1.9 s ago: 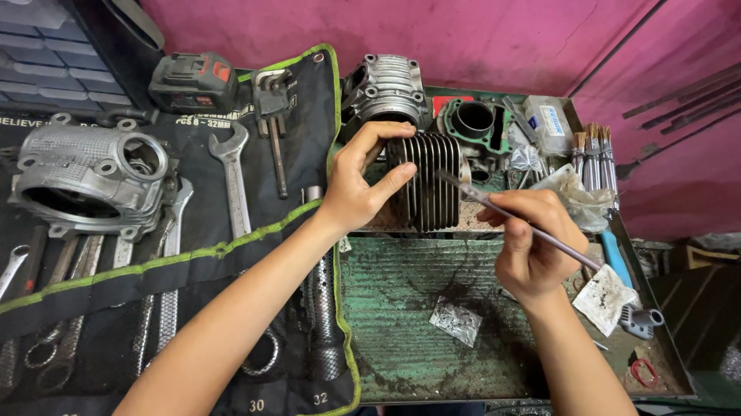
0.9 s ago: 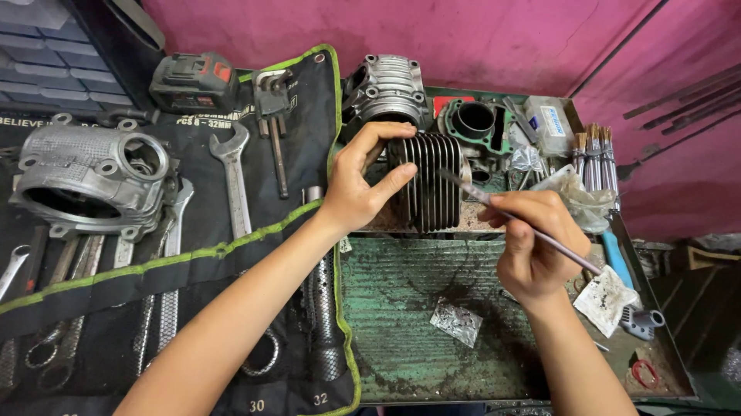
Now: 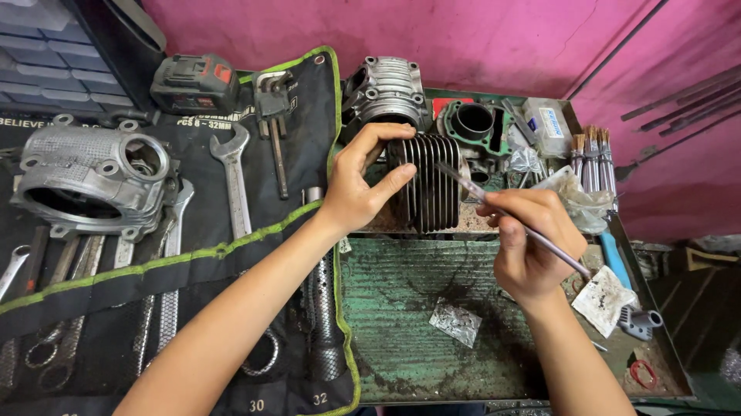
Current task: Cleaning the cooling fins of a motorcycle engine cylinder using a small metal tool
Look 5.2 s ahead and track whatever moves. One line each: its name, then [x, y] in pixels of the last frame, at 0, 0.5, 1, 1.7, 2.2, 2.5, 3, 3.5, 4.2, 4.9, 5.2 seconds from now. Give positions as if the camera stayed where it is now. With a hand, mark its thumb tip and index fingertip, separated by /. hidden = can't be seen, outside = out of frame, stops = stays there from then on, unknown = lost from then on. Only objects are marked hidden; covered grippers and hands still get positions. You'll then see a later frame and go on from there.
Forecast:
thin brush with silver-purple handle: [514, 221] [506, 221] [507, 228] [494, 221] [494, 225] [497, 223] [513, 233] [516, 231] [481, 213] [440, 216] [434, 214]
right hand: [504, 218]/[486, 199] [494, 214]/[476, 202] [493, 219]/[476, 217] [484, 224]/[471, 205] [484, 221]/[467, 211] [488, 224]/[473, 208] [507, 225]/[482, 218] [499, 230]/[484, 213] [466, 214]/[466, 201] [425, 219]/[429, 192] [420, 221]/[424, 194]

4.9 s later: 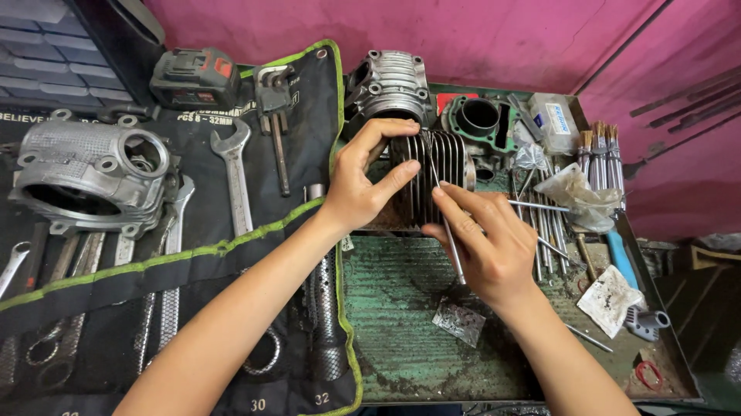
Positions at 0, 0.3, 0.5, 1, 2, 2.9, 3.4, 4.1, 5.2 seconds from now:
thin brush with silver-purple handle: [445, 215] [439, 213] [438, 213] [445, 235] [449, 251] [512, 236] [472, 209] [439, 210] [455, 238]
right hand: [429, 218]/[433, 191] [424, 220]/[429, 192] [425, 224]/[428, 195] [426, 246]/[430, 217] [428, 254]/[431, 231] [506, 248]/[493, 215] [456, 217]/[458, 198] [422, 211]/[425, 194] [439, 242]/[433, 223]

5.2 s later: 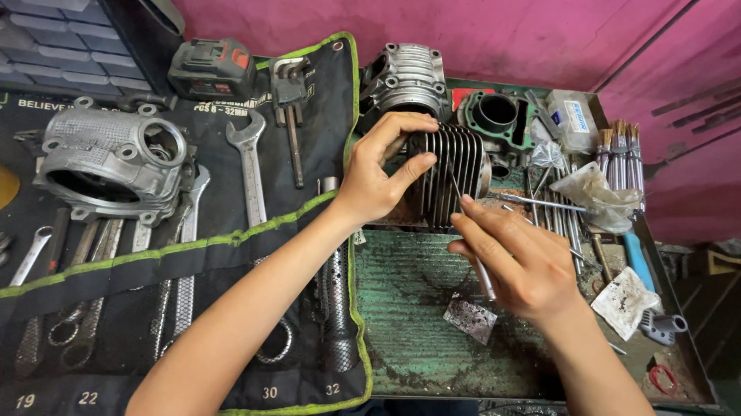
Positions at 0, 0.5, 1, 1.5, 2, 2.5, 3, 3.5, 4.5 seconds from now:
thin brush with silver-purple handle: [471, 233] [492, 254] [517, 212] [505, 203] [487, 206] [465, 229] [522, 250] [524, 206] [477, 220]
right hand: [455, 237]/[449, 218] [465, 257]/[467, 254] [510, 217]/[507, 195] [489, 207]/[489, 183] [467, 198]/[470, 177] [460, 239]/[452, 222] [499, 249]/[492, 252] [517, 216]/[510, 191] [466, 225]/[459, 207]

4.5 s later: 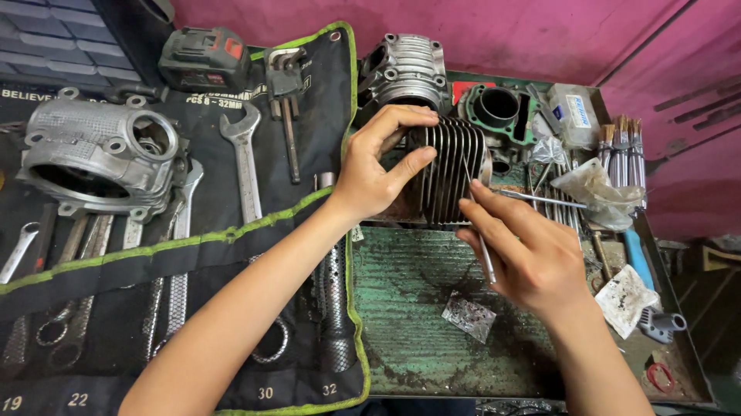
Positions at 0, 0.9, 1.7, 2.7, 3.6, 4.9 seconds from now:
thin brush with silver-purple handle: [477, 217] [534, 240] [560, 190] [577, 190] [574, 185] [583, 186]
right hand: [466, 222]/[459, 204] [516, 238]/[509, 245] [567, 196]/[551, 176] [582, 184]/[557, 176] [589, 179]/[567, 176] [599, 186]/[578, 177]

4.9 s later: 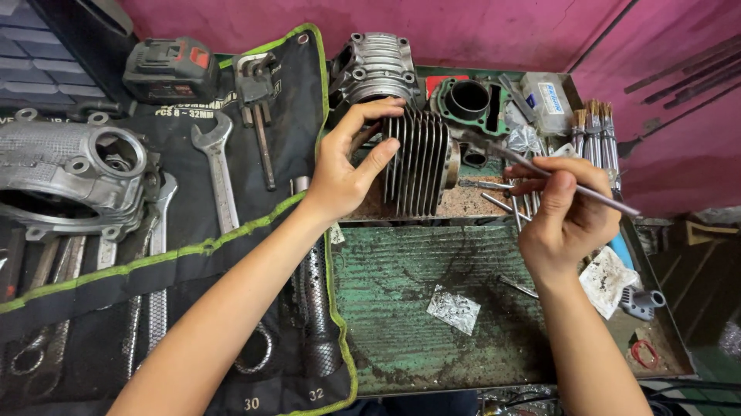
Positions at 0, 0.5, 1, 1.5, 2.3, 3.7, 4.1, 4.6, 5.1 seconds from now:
thin brush with silver-purple handle: [549, 174] [530, 175] [533, 177] [526, 178] [535, 196] [529, 203] [488, 202] stops
right hand: [563, 174]/[544, 166] [533, 169]/[513, 165] [535, 168]/[519, 162] [524, 173]/[510, 168] [542, 187]/[518, 185] [535, 206]/[517, 188] [487, 209]/[471, 195] stops

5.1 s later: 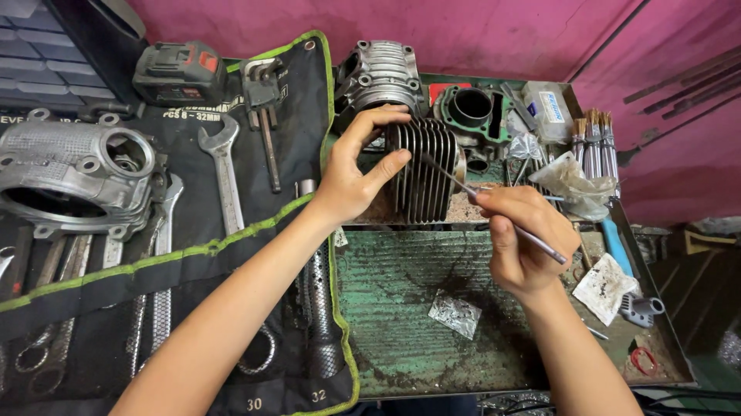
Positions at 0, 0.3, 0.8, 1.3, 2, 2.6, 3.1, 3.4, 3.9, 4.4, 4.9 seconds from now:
black finned engine cylinder: [425, 171] [426, 174] [430, 188] [427, 200] [429, 201] [435, 188] [424, 181] stops
thin brush with silver-purple handle: [494, 208] [499, 206] [537, 218] [541, 210] [545, 204] [551, 202] [546, 202] [540, 205] [528, 222] [524, 207] [544, 219]
left hand: [408, 150]/[407, 117] [414, 160]/[414, 121] [419, 196]/[419, 134] [424, 238]/[435, 147] [421, 248]/[430, 149] [419, 246]/[439, 161] [429, 210]/[424, 121] [414, 184]/[425, 129] [407, 164]/[423, 147] stops
right hand: [495, 216]/[479, 202] [502, 214]/[486, 198] [553, 223]/[533, 207] [556, 211]/[538, 199] [558, 202]/[540, 191] [566, 199]/[545, 188] [560, 201]/[539, 189] [552, 206]/[533, 193] [536, 216]/[512, 213] [533, 206]/[512, 197] [561, 211]/[533, 211]

